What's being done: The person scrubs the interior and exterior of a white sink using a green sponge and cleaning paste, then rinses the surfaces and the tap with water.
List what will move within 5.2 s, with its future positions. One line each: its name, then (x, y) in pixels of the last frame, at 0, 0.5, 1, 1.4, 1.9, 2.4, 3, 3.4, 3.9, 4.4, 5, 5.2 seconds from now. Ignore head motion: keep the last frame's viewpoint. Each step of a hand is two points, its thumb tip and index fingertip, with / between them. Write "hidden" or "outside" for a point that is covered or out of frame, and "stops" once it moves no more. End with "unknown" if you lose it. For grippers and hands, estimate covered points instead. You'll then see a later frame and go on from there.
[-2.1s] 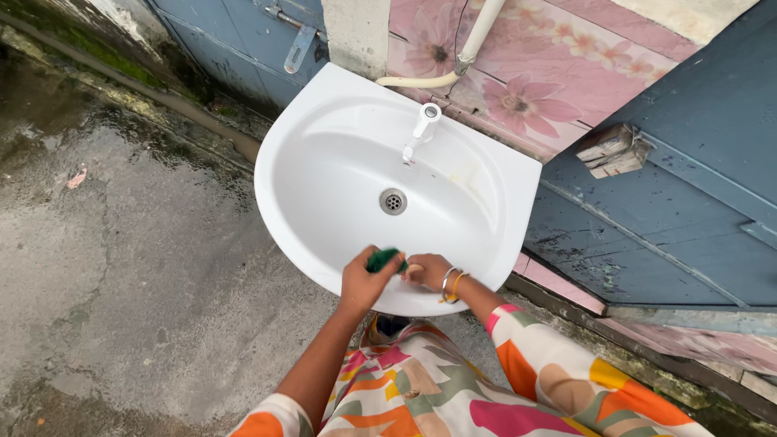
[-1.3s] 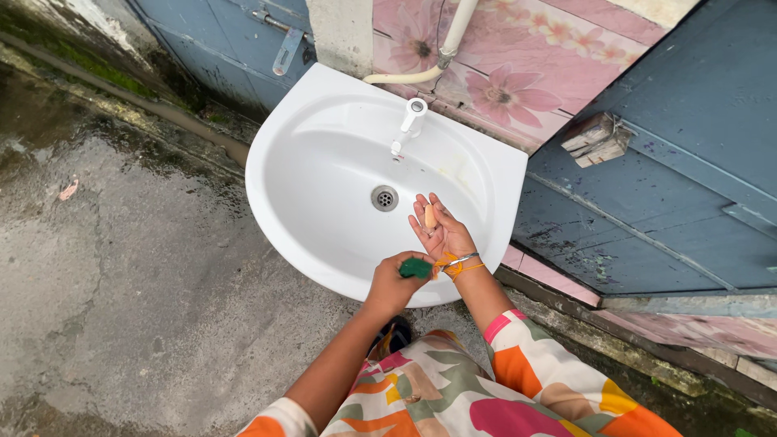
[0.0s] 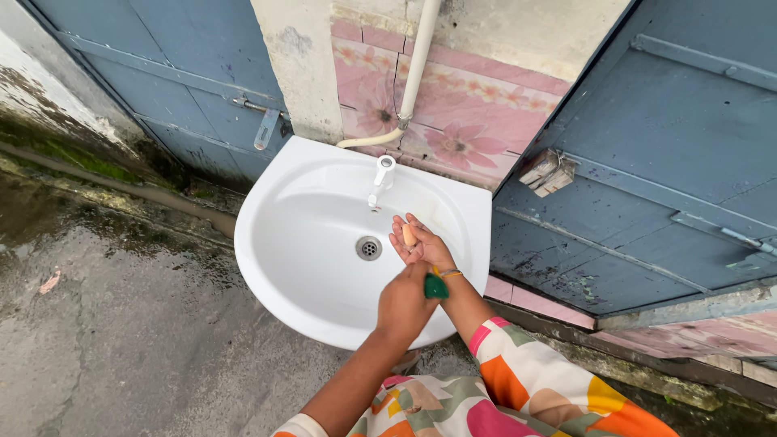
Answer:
green scouring sponge: (436, 288) (389, 297) (419, 320) (403, 311) (404, 308) (391, 295) (386, 317) (381, 313) (315, 297) (290, 302) (275, 298) (279, 294)
small peach soap piece: (408, 234) (431, 275) hidden hidden hidden hidden hidden hidden hidden hidden hidden hidden
left hand: (438, 293)/(429, 274) (392, 306)/(398, 287) (423, 328)/(428, 321) (406, 323)/(413, 309) (409, 319)/(414, 307) (394, 302)/(399, 295) (379, 321)/(386, 310) (375, 318)/(384, 306) (325, 296)/(325, 289) (277, 292)/(292, 294) (262, 286)/(279, 287) (264, 283)/(282, 285)
right hand: (413, 225)/(409, 215) (420, 268)/(411, 252) (402, 268)/(394, 268) (401, 323)/(398, 308) (414, 334)/(418, 329) (392, 329)/(393, 328) (424, 318)/(426, 317) (397, 326)/(405, 328) (354, 320)/(352, 309) (340, 309)/(340, 298) (381, 302)/(383, 290) (355, 303)/(358, 290)

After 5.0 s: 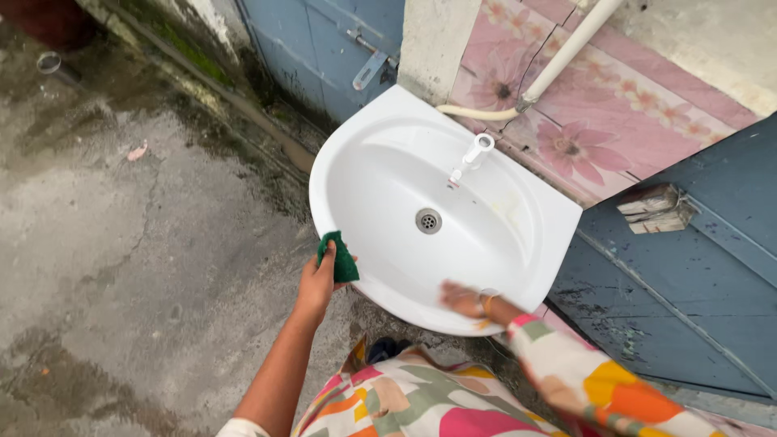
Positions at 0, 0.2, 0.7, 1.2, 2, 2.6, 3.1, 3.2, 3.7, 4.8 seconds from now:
green scouring sponge: (340, 257) (345, 255) (352, 252) (359, 251) (399, 243) (381, 246) (384, 238) (384, 238) (400, 239) (478, 217)
small peach soap piece: hidden hidden hidden hidden (436, 234) (436, 234) (426, 210) (425, 210) (447, 202) hidden
left hand: (332, 243)/(345, 248) (335, 240)/(348, 246) (340, 240)/(353, 247) (357, 237)/(359, 228) (390, 231)/(399, 228) (372, 234)/(384, 231) (375, 227)/(389, 227) (376, 226)/(389, 226) (395, 233)/(408, 226) (477, 212)/(511, 203)
right hand: (433, 294)/(436, 281) (407, 285)/(411, 272) (406, 282)/(406, 268) (429, 298)/(430, 286) (447, 283)/(454, 293) (445, 232)/(434, 229) (422, 226)/(430, 221) (422, 226)/(429, 221) (447, 213)/(440, 210) (476, 219)/(487, 193)

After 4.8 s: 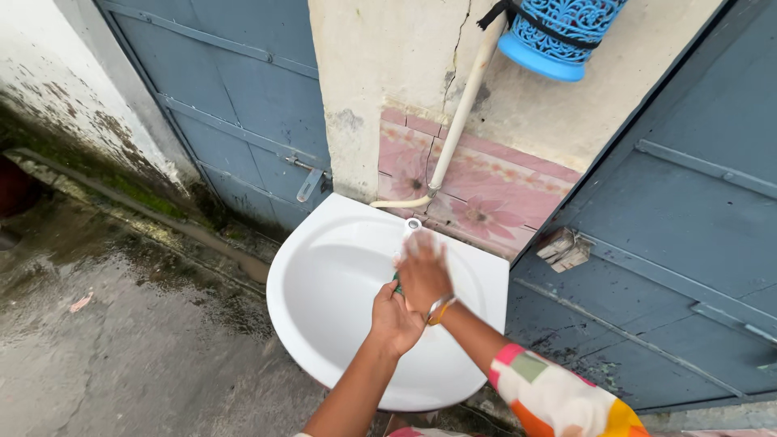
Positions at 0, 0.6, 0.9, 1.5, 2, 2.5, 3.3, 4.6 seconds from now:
green scouring sponge: (398, 284) (407, 276) (411, 272) (421, 262) (450, 268) (447, 264) (443, 259) (398, 270)
left hand: (395, 280)/(421, 268) (400, 281)/(422, 267) (397, 270)/(422, 254) (389, 256)/(417, 241) (391, 261)/(421, 245) (408, 255)/(440, 239) (417, 258)/(445, 239) (390, 261)/(417, 242)
right hand: (396, 286)/(403, 264) (394, 265)/(406, 242) (391, 274)/(398, 253) (390, 284)/(386, 253) (393, 270)/(395, 235) (405, 255)/(417, 234) (416, 246)/(422, 216) (400, 241)/(402, 215)

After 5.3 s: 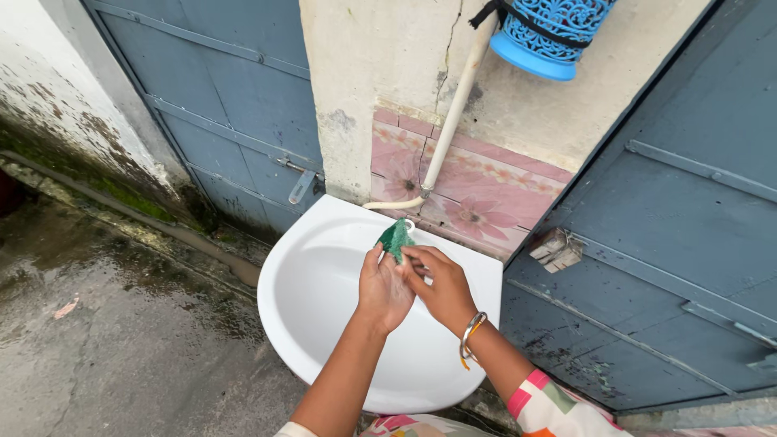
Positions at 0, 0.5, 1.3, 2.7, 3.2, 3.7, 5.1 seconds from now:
green scouring sponge: (396, 240) (392, 236) (385, 251) (386, 364) (424, 367) hidden (407, 279)
small peach soap piece: (420, 264) (433, 248) (466, 265) (472, 298) (484, 313) (490, 317) hidden
left hand: (381, 243)/(413, 237) (388, 235)/(398, 227) (381, 234)/(399, 239) (380, 368)/(376, 358) (395, 357)/(393, 354) (334, 338)/(332, 331) (398, 264)/(407, 257)
right hand: (405, 273)/(407, 252) (441, 244)/(427, 234) (457, 239)/(464, 256) (463, 277)/(464, 288) (475, 291)/(476, 301) (482, 298)/(484, 308) (407, 251)/(399, 257)

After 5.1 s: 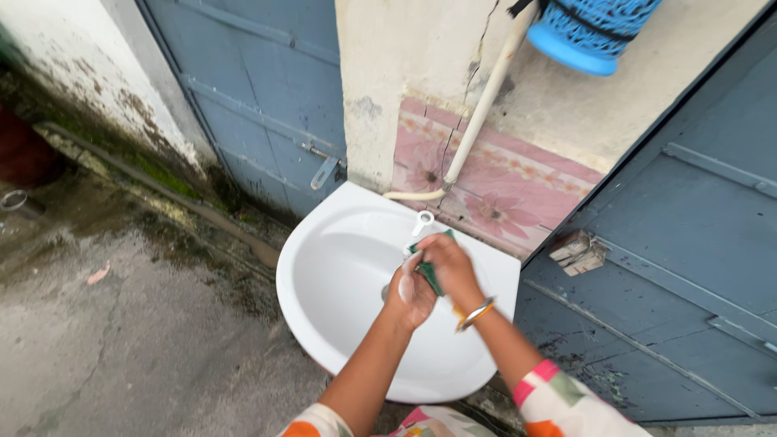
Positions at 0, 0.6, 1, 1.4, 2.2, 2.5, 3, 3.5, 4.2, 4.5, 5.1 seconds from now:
green scouring sponge: (429, 269) (451, 241) (450, 229) (527, 138) (576, 85) (564, 93) (475, 234) (445, 356) (430, 353) (423, 352) (457, 220)
left hand: (420, 255)/(429, 248) (401, 236)/(427, 239) (425, 234)/(436, 236) (490, 118)/(527, 111) (528, 58)/(566, 54) (523, 72)/(554, 65) (473, 232)/(467, 229) (394, 367)/(379, 370) (356, 345)/(349, 333) (384, 352)/(378, 358) (425, 255)/(434, 262)
right hand: (431, 242)/(422, 247) (425, 264)/(413, 250) (439, 261)/(440, 252) (601, 19)/outside outside outside (480, 231)/(473, 231) (439, 361)/(454, 357) (380, 364)/(383, 350) (419, 353)/(426, 354) (458, 215)/(463, 221)

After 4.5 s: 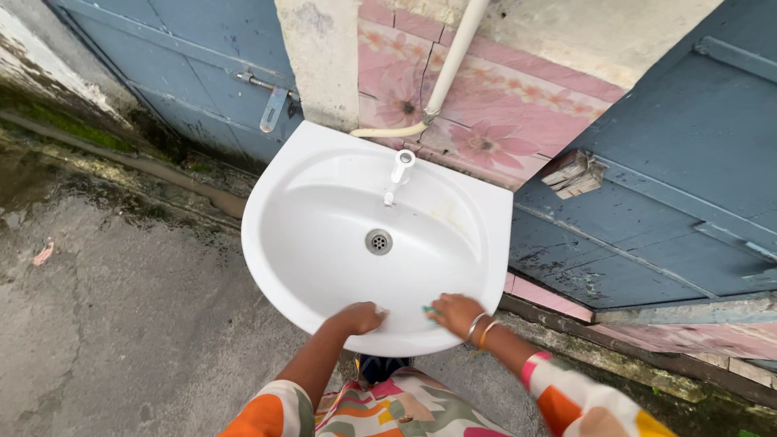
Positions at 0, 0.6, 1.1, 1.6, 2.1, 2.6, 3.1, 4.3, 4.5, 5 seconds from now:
green scouring sponge: (430, 310) (456, 160) (450, 206) (461, 218) (466, 225) (498, 224) (488, 195) (495, 156) (518, 174) (505, 222)
left hand: (386, 313)/(380, 317) (422, 206)/(432, 211) (414, 214)/(421, 218) (409, 220)/(416, 223) (429, 225)/(436, 227) (470, 208)/(481, 212) (468, 179)/(483, 187) (492, 163)/(490, 156) (488, 182)/(491, 169) (465, 206)/(475, 201)
right hand: (426, 313)/(432, 310) (458, 154)/(462, 160) (426, 218)/(434, 183) (449, 228)/(445, 197) (471, 227)/(454, 210) (500, 171)/(500, 185) (502, 173)/(495, 164) (508, 144)/(516, 130) (519, 172)/(523, 164) (495, 234)/(515, 203)

